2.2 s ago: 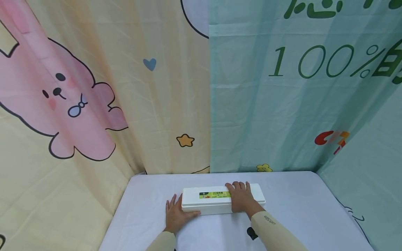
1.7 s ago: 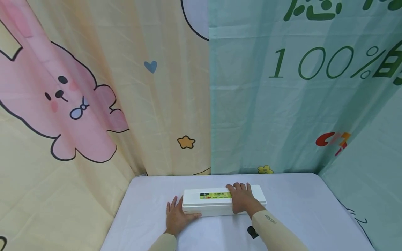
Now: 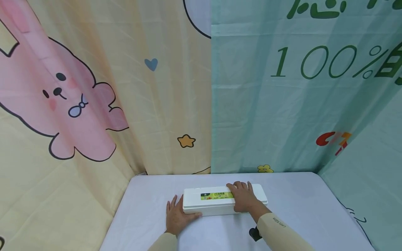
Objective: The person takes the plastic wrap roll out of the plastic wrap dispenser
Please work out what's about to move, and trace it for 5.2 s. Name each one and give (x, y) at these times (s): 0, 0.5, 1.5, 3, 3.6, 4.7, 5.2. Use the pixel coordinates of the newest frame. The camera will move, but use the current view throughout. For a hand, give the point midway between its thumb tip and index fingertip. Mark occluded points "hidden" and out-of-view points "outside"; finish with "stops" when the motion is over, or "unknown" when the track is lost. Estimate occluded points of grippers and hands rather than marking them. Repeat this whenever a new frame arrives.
white dispenser lid with green label: (225, 196) (225, 194) (225, 193) (230, 189) (232, 189) (242, 188) (249, 190)
right hand: (230, 198) (228, 199) (227, 197) (232, 193) (235, 194) (245, 195) (251, 196)

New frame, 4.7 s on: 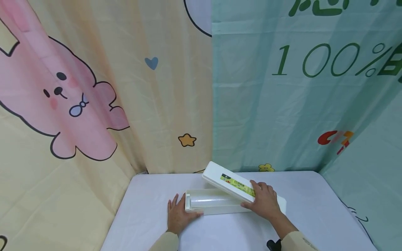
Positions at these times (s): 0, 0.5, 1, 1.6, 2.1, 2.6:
white dispenser lid with green label: (243, 188) (251, 189) (261, 190) (280, 198) (290, 201) (304, 208)
right hand: (246, 194) (252, 195) (262, 199) (280, 206) (290, 209) (303, 217)

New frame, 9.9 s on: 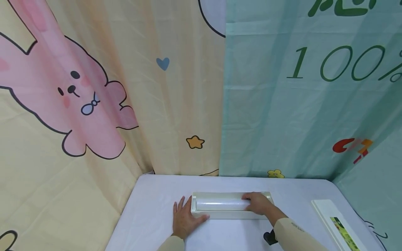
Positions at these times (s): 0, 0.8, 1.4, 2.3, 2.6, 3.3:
plastic wrap roll: (231, 204) (230, 200) (232, 198) (239, 197) (244, 194) (259, 194)
right hand: (243, 207) (242, 201) (245, 198) (255, 199) (260, 199) (273, 203)

